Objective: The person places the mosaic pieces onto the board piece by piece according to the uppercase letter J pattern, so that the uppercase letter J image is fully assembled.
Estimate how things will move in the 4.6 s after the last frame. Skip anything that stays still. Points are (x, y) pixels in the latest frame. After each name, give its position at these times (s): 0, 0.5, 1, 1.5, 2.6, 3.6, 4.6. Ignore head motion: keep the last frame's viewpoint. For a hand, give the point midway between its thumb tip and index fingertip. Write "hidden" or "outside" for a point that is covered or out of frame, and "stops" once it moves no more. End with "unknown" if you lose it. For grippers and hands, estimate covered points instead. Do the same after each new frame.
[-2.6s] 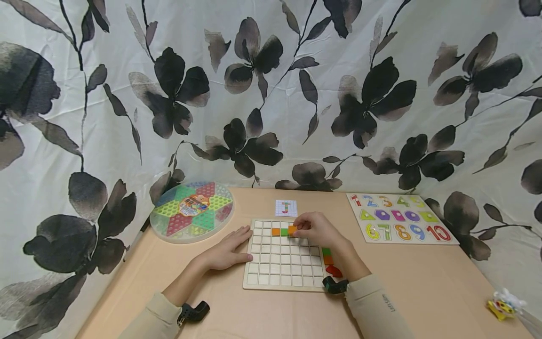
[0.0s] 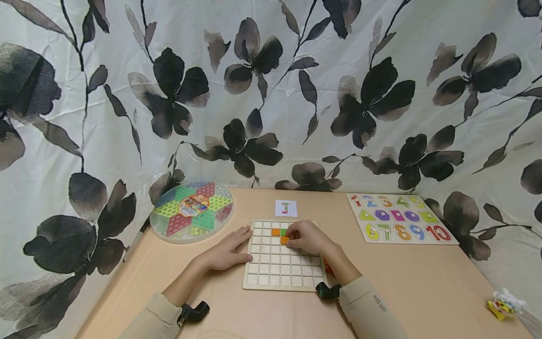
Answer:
right hand: (284, 245) (284, 243) (291, 234) (298, 230) (318, 238) (324, 251) (324, 254)

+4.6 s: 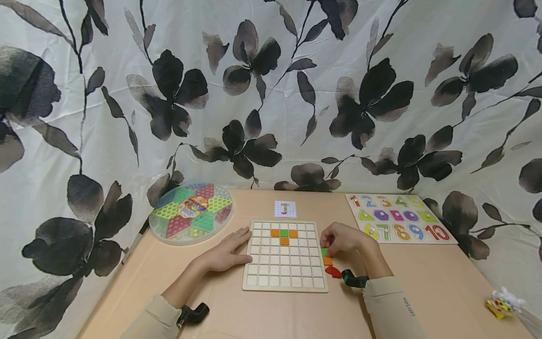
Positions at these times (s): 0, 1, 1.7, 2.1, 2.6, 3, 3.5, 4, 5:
green square tile: (325, 252) (325, 251) (326, 250) (326, 248) (322, 239) (313, 233) (303, 230) (293, 234) (286, 245)
right hand: (324, 254) (324, 253) (322, 250) (322, 247) (321, 239) (314, 234) (303, 232) (293, 237) (284, 249)

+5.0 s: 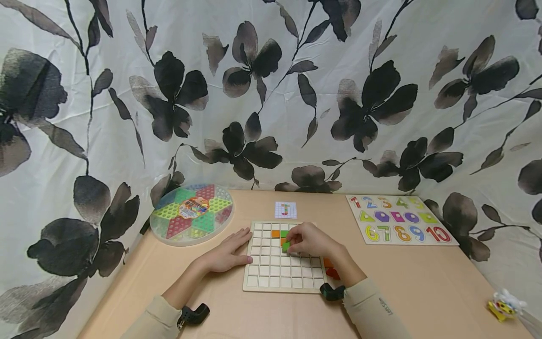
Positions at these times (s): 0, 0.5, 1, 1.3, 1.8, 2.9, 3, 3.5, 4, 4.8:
right hand: (285, 251) (284, 254) (284, 254) (284, 254) (284, 255) (295, 242) (297, 240) (311, 234) (320, 241) (325, 257)

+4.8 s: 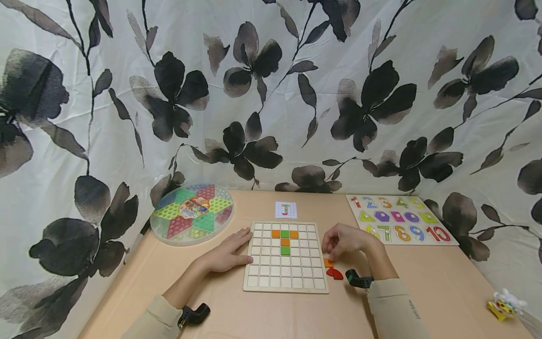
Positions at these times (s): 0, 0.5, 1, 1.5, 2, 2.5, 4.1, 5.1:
orange square tile: (329, 263) (328, 262) (327, 262) (327, 259) (328, 257) (328, 256) (325, 246) (307, 241)
right hand: (326, 257) (326, 262) (325, 264) (325, 262) (325, 260) (325, 259) (323, 247) (307, 243)

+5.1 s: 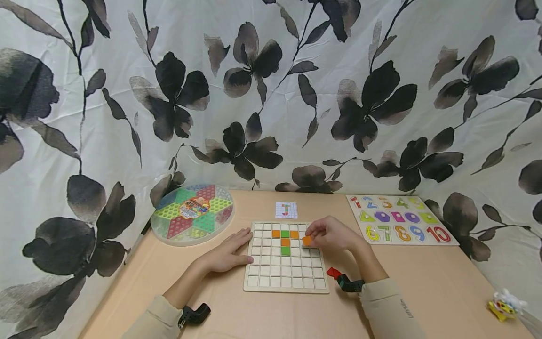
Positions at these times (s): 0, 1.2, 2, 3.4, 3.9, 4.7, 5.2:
orange square tile: (307, 241) (291, 255) (286, 259) stops
right hand: (307, 243) (290, 257) (285, 263) (288, 255) (310, 250) (332, 276) (333, 277)

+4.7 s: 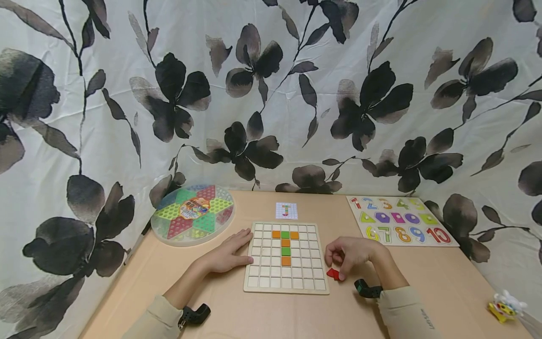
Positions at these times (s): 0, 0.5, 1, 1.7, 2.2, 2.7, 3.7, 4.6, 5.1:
red quarter-circle tile: (337, 276) (336, 276) (335, 272) (332, 266) (326, 251) (318, 243) (296, 246) (289, 255) (286, 263)
right hand: (334, 275) (334, 276) (333, 275) (329, 268) (323, 250) (315, 244) (295, 245) (288, 257) (285, 266)

